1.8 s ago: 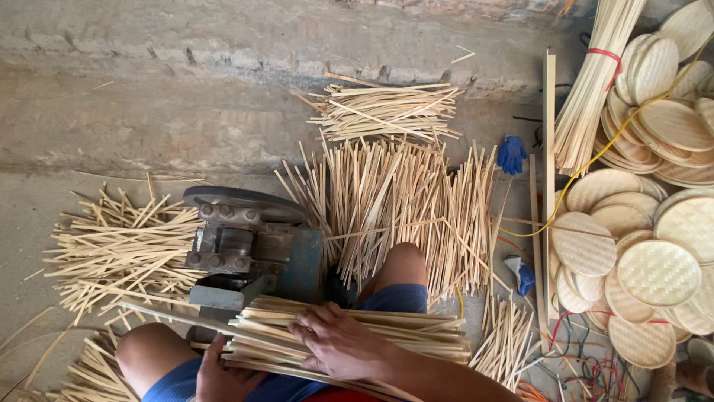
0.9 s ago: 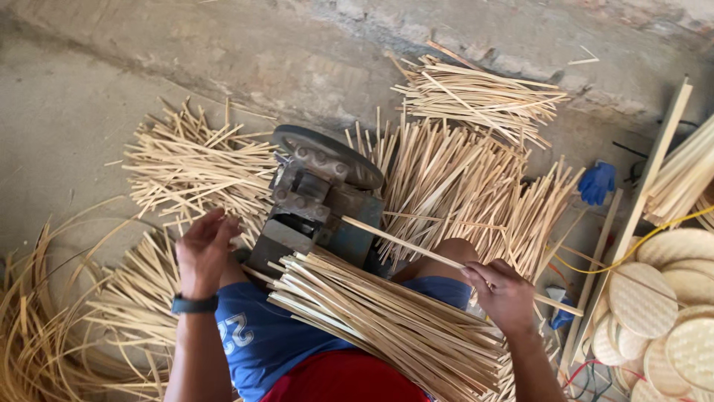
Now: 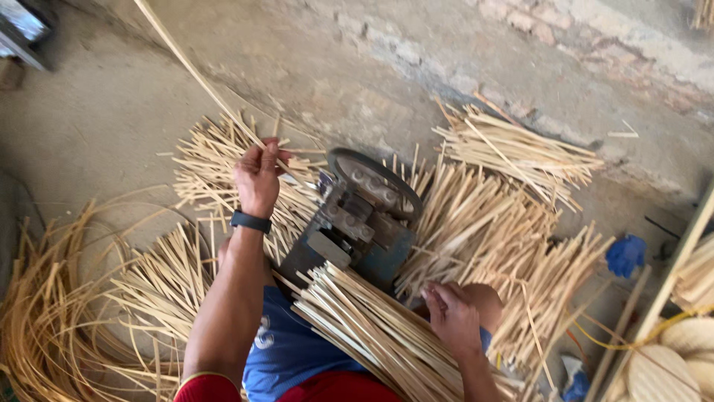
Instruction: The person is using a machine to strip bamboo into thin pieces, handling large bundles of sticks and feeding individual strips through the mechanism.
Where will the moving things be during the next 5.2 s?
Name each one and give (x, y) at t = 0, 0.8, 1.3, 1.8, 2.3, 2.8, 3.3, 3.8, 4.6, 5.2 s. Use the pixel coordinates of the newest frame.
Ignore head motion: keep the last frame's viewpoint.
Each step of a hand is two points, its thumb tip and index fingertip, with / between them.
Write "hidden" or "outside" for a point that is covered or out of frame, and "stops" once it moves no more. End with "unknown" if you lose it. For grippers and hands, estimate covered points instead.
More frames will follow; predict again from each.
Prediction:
bunch of thin bamboo strips: hidden hidden hidden hidden hidden hidden (250, 153) (214, 124) (255, 139) (249, 145)
bamboo strip: hidden (470, 316) (493, 294) (311, 178) (184, 118) (169, 125) hidden hidden hidden hidden
bamboo strip: hidden hidden hidden hidden (431, 311) (463, 303) (379, 233) hidden hidden hidden
bamboo strip: hidden hidden hidden hidden hidden hidden hidden (475, 305) (246, 129) hidden
left hand: (271, 147)/(278, 144) (385, 297)/(365, 295) (290, 205)/(288, 197) (304, 163)/(314, 166) (219, 151)/(237, 149) (199, 180)/(221, 184) (304, 182)/(294, 177) (253, 151)/(269, 155) (296, 158)/(308, 167) (280, 167)/(285, 178)
right hand: (426, 288)/(429, 279) (422, 302)/(424, 301) (459, 279)/(462, 288) (418, 274)/(423, 270) (415, 306)/(418, 300) (451, 295)/(446, 287) (418, 260)/(419, 255) (451, 297)/(449, 293) (416, 306)/(415, 303) (446, 275)/(448, 275)

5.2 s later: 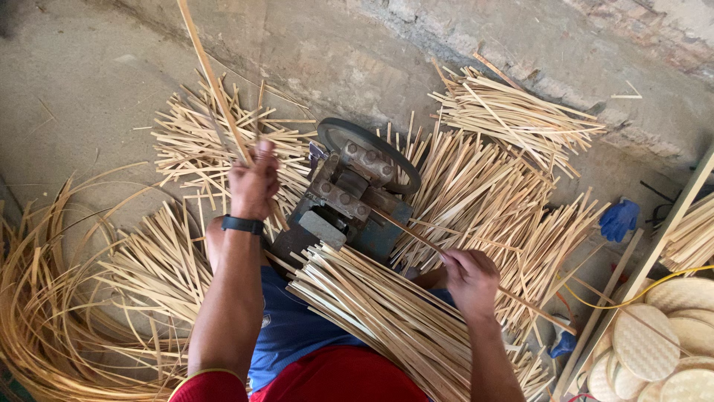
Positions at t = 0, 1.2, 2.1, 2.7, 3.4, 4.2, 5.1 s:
bunch of thin bamboo strips: (229, 121) (251, 121) (199, 107) (236, 120) (195, 102) (255, 122) (226, 117)
bamboo strip: hidden hidden (444, 285) (446, 252) (160, 82) hidden hidden
left hand: (265, 144)/(271, 156) (289, 148)/(286, 150) (235, 123)/(245, 129) (273, 144)/(270, 144) (245, 121)/(256, 125) (298, 149)/(295, 153) (263, 139)/(265, 143)
right hand: (442, 251)/(444, 251) (434, 244)/(436, 246) (446, 288)/(445, 283) (441, 251)/(445, 248) (424, 292)/(425, 292) (426, 254)/(434, 245) (442, 253)/(442, 252)

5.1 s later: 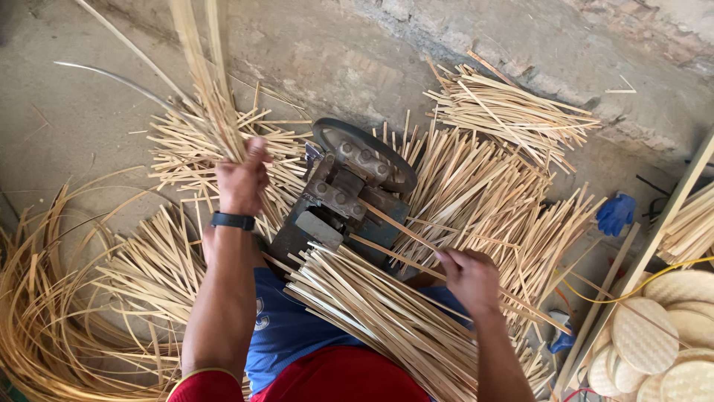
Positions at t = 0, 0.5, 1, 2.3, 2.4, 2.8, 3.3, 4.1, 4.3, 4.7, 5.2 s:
bunch of thin bamboo strips: (221, 121) (255, 123) (178, 104) (187, 104) (173, 104) (246, 119) (216, 105) (258, 122) (266, 121) (231, 112) (222, 121)
bamboo strip: (457, 262) (260, 131) hidden hidden hidden hidden hidden hidden hidden hidden hidden
bamboo strip: hidden hidden hidden (470, 275) (471, 270) (348, 196) hidden hidden hidden hidden hidden
bamboo strip: hidden hidden hidden hidden hidden hidden hidden (372, 207) (297, 158) (213, 102) hidden
left hand: (259, 141)/(261, 145) (284, 139)/(294, 147) (214, 127)/(232, 138) (231, 123)/(245, 136) (214, 119)/(234, 131) (290, 150)/(286, 156) (247, 123)/(262, 135) (296, 151)/(293, 151) (295, 142)/(300, 151) (259, 128)/(274, 133) (258, 143)/(261, 146)
right hand: (440, 253)/(439, 251) (425, 272)/(429, 272) (434, 279)/(431, 277) (460, 277)/(458, 269) (460, 269)/(459, 261) (424, 257)/(429, 248) (419, 292)/(415, 284) (428, 249)/(433, 239) (417, 276)/(423, 261) (416, 291)/(416, 288) (466, 278)/(464, 268)

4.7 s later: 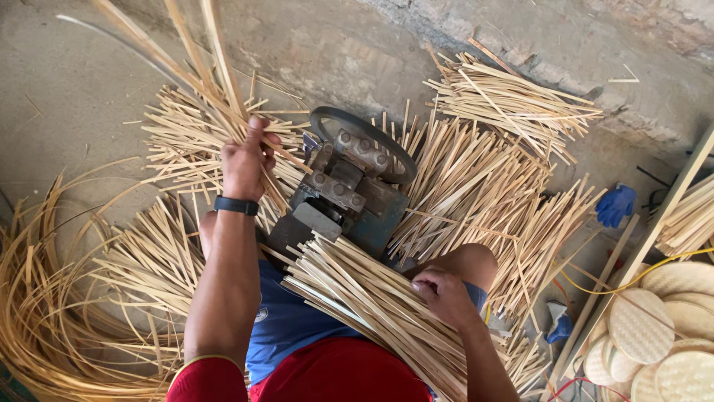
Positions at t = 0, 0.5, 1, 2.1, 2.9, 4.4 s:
bunch of thin bamboo strips: (225, 103) (216, 113) (262, 116) (254, 113) (212, 109) (239, 112)
bamboo strip: hidden (464, 268) (338, 183) hidden hidden hidden
left hand: (255, 119)/(269, 125) (254, 135)/(257, 138) (290, 138)/(292, 145) (290, 137)/(292, 144) (242, 128)/(256, 139) (282, 140)/(280, 147)
right hand: (415, 285)/(414, 281) (465, 272)/(462, 262) (423, 260)/(429, 250) (420, 252)/(427, 243) (449, 263)/(451, 256) (423, 242)/(425, 229)

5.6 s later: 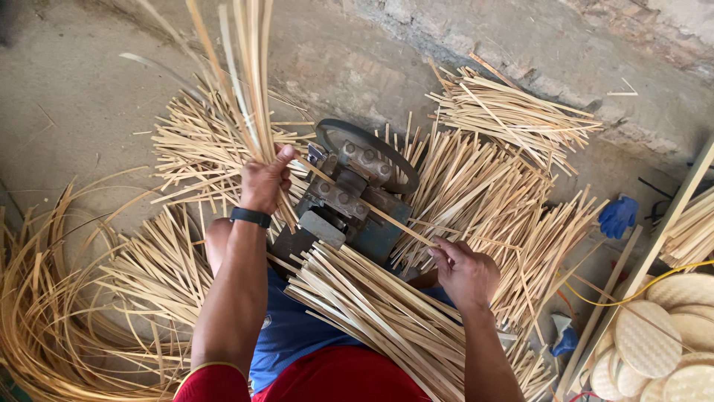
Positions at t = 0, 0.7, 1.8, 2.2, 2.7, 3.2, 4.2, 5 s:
bunch of thin bamboo strips: (252, 118) (194, 103) (258, 115) (216, 107) (250, 118) (262, 115) stops
bamboo strip: hidden (463, 273) (197, 91) hidden hidden hidden hidden hidden
bamboo strip: hidden hidden hidden (474, 272) (456, 258) (225, 95) hidden hidden
bamboo strip: hidden hidden hidden hidden hidden (430, 287) (258, 125) hidden
left hand: (289, 147)/(285, 152) (232, 127)/(243, 138) (285, 137)/(288, 146) (247, 128)/(249, 140) (290, 150)/(282, 145) (292, 139)/(294, 143) (291, 140)/(292, 145) (295, 147)/(287, 142)
right hand: (430, 248)/(435, 241) (453, 271)/(450, 265) (412, 287)/(412, 284) (462, 267)/(460, 263) (440, 251)/(445, 250) (417, 284)/(418, 281) (404, 289)/(409, 285) (432, 256)/(441, 246)

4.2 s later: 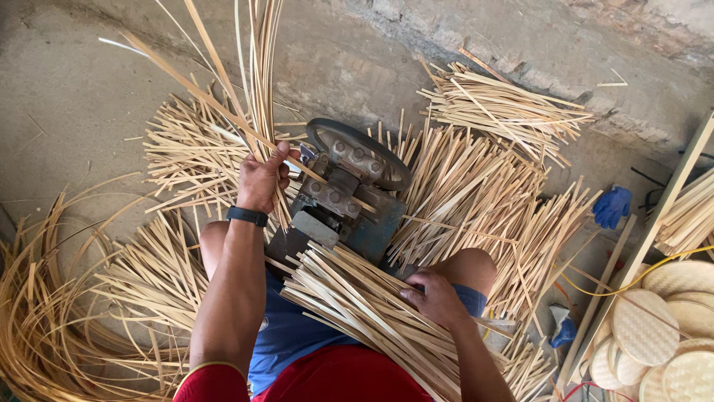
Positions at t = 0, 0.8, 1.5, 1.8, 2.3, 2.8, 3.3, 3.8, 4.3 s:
bunch of thin bamboo strips: (255, 117) (253, 118) (194, 110) (210, 118) (249, 116) (230, 105) (206, 115) (245, 114) (253, 109)
bamboo strip: hidden (373, 212) (158, 93) hidden hidden hidden hidden hidden hidden
bamboo strip: hidden hidden hidden (472, 274) (398, 227) hidden hidden hidden hidden
bamboo strip: hidden hidden hidden hidden hidden hidden (436, 283) (411, 230) (211, 95)
left hand: (285, 143)/(286, 148) (289, 150)/(282, 146) (234, 132)/(231, 137) (247, 140)/(248, 142) (290, 150)/(281, 145) (265, 133)/(266, 141) (244, 138)/(249, 146) (287, 150)/(279, 145) (285, 141)/(285, 140)
right hand: (403, 288)/(407, 285) (429, 255)/(438, 244) (425, 290)/(422, 284) (466, 275)/(463, 267) (416, 242)/(420, 233) (425, 279)/(423, 271) (425, 281)/(422, 277) (421, 240)/(421, 236) (413, 300)/(415, 298)

